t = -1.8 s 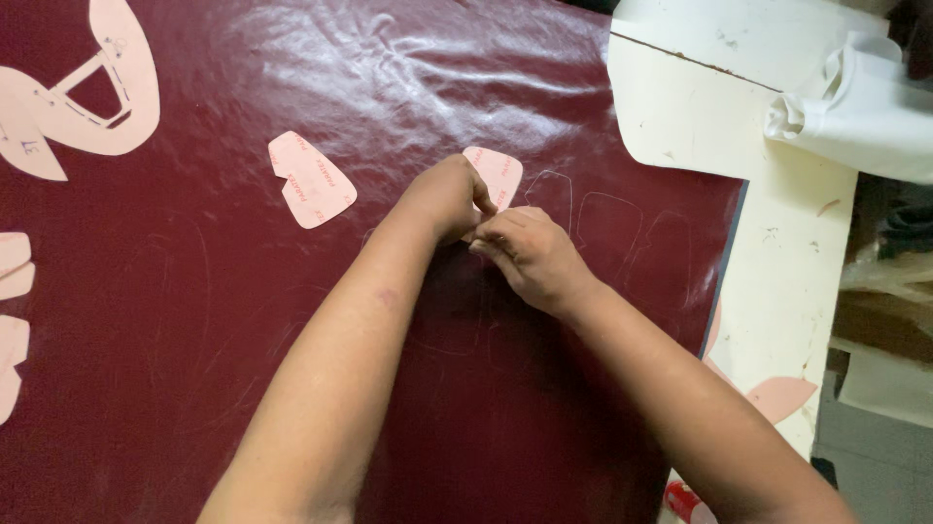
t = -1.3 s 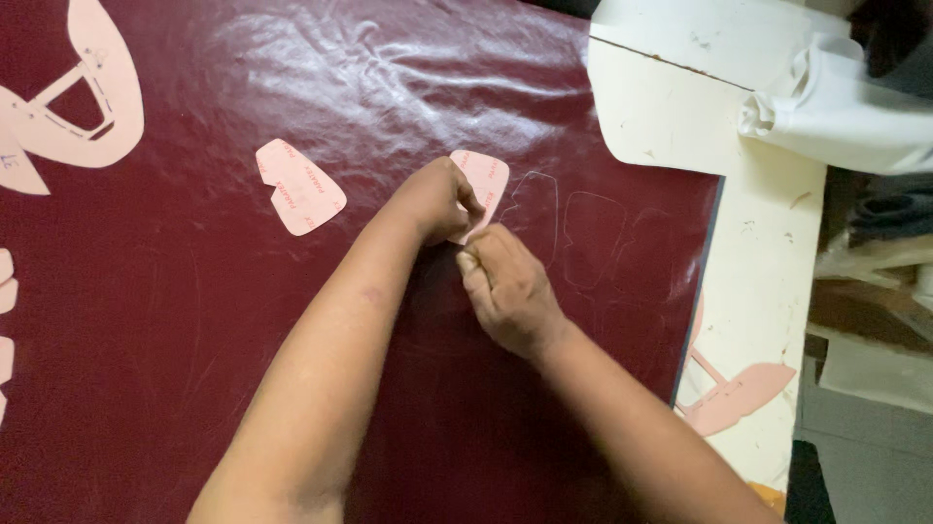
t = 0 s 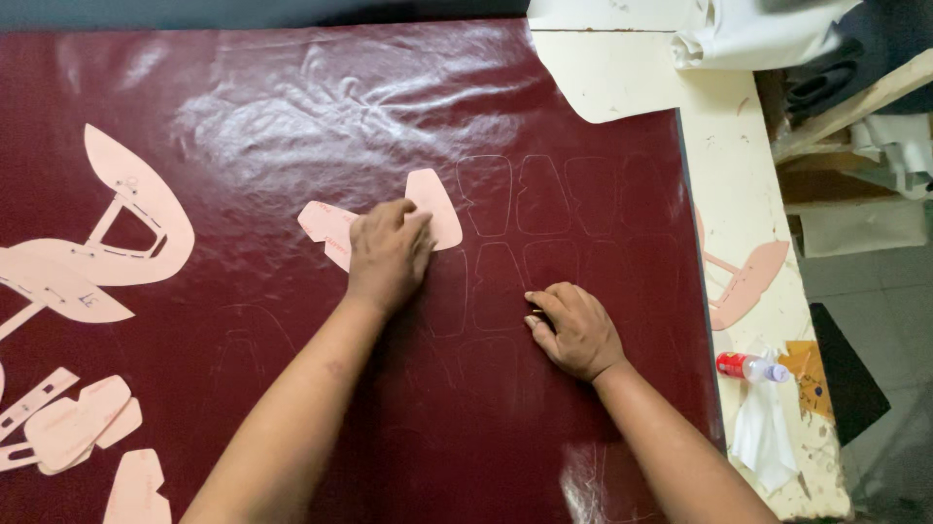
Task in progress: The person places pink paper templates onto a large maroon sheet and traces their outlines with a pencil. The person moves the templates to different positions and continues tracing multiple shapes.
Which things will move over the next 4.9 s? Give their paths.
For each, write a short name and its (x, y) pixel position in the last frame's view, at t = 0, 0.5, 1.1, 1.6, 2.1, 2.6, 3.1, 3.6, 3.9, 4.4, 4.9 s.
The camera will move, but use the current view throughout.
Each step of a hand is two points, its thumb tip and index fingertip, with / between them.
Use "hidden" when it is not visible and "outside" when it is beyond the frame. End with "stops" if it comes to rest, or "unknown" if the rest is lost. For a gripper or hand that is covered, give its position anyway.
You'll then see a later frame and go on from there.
small notched pink paper template: (434, 211) (432, 201) (433, 203) (433, 204) (434, 204) (433, 204) (430, 199) (438, 190) (428, 212) (432, 206) (429, 202)
thin gold marking pencil: (535, 313) (536, 310) (536, 310) (535, 311) (535, 312) (535, 313) (469, 270) (400, 224) (405, 183) (413, 177) (413, 152)
left hand: (433, 242)/(428, 222) (417, 229)/(419, 195) (417, 231)/(420, 197) (419, 233)/(419, 197) (419, 233)/(420, 198) (420, 234)/(421, 198) (462, 236)/(443, 207) (485, 263)/(480, 242) (473, 259)/(473, 237) (471, 244)/(459, 216) (460, 235)/(446, 200)
right hand: (528, 319)/(530, 298) (527, 319)/(530, 299) (526, 318)/(528, 298) (525, 319)/(527, 298) (524, 319)/(526, 298) (525, 321)/(527, 300) (466, 186)/(469, 185) (393, 215)/(398, 215) (392, 188)/(399, 188) (404, 174)/(412, 175) (404, 153)/(414, 151)

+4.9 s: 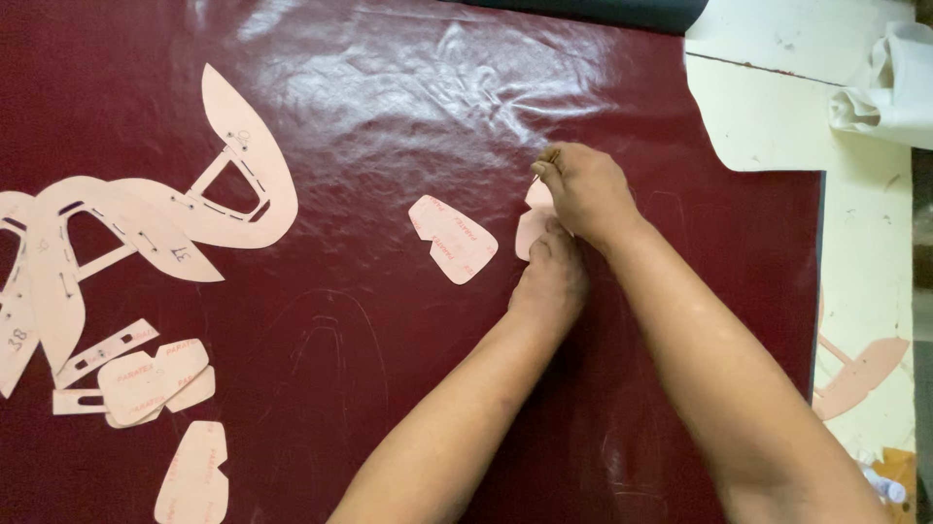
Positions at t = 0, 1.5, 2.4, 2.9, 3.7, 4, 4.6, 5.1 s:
small notched pink paper template: (538, 217) (555, 222) (557, 213) (502, 280) (504, 288) stops
thin gold marking pencil: (545, 164) (594, 257) (571, 272) (730, 327) (826, 328) (814, 319) (812, 316) (762, 232)
left hand: (563, 259)/(557, 219) (548, 211)/(539, 231) (563, 233)/(563, 219) (533, 349)/(526, 303) (523, 355)/(523, 317) stops
right hand: (536, 164)/(544, 163) (591, 257)/(591, 253) (570, 279)/(560, 289) (722, 316)/(703, 313) (809, 311)/(816, 312) (792, 303)/(798, 304) (792, 300)/(798, 302) (744, 220)/(748, 220)

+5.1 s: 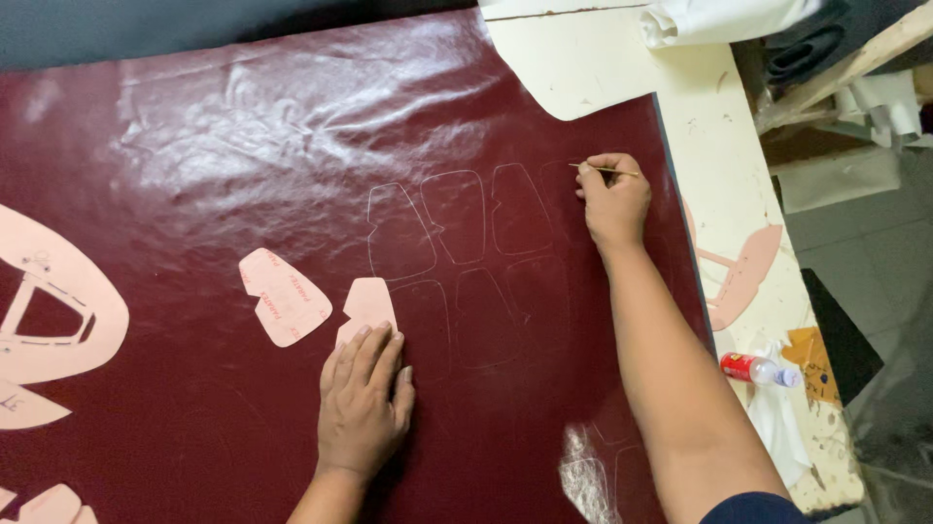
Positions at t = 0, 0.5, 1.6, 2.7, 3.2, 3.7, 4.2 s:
small notched pink paper template: (367, 314) (368, 314) (367, 314) (365, 314) (366, 315) (363, 319) (363, 346)
thin gold marking pencil: (605, 170) (602, 169) (510, 193) (448, 263) (445, 263) (559, 418) (607, 485)
left hand: (407, 370)/(395, 333) (408, 369)/(396, 332) (407, 372)/(395, 333) (408, 370)/(396, 333) (407, 371)/(395, 333) (404, 375)/(393, 338) (416, 431)/(406, 379)
right hand: (585, 165)/(590, 163) (583, 164)/(587, 164) (488, 192)/(489, 191) (429, 268)/(429, 264) (431, 267)/(428, 263) (557, 419)/(547, 394) (607, 490)/(610, 464)

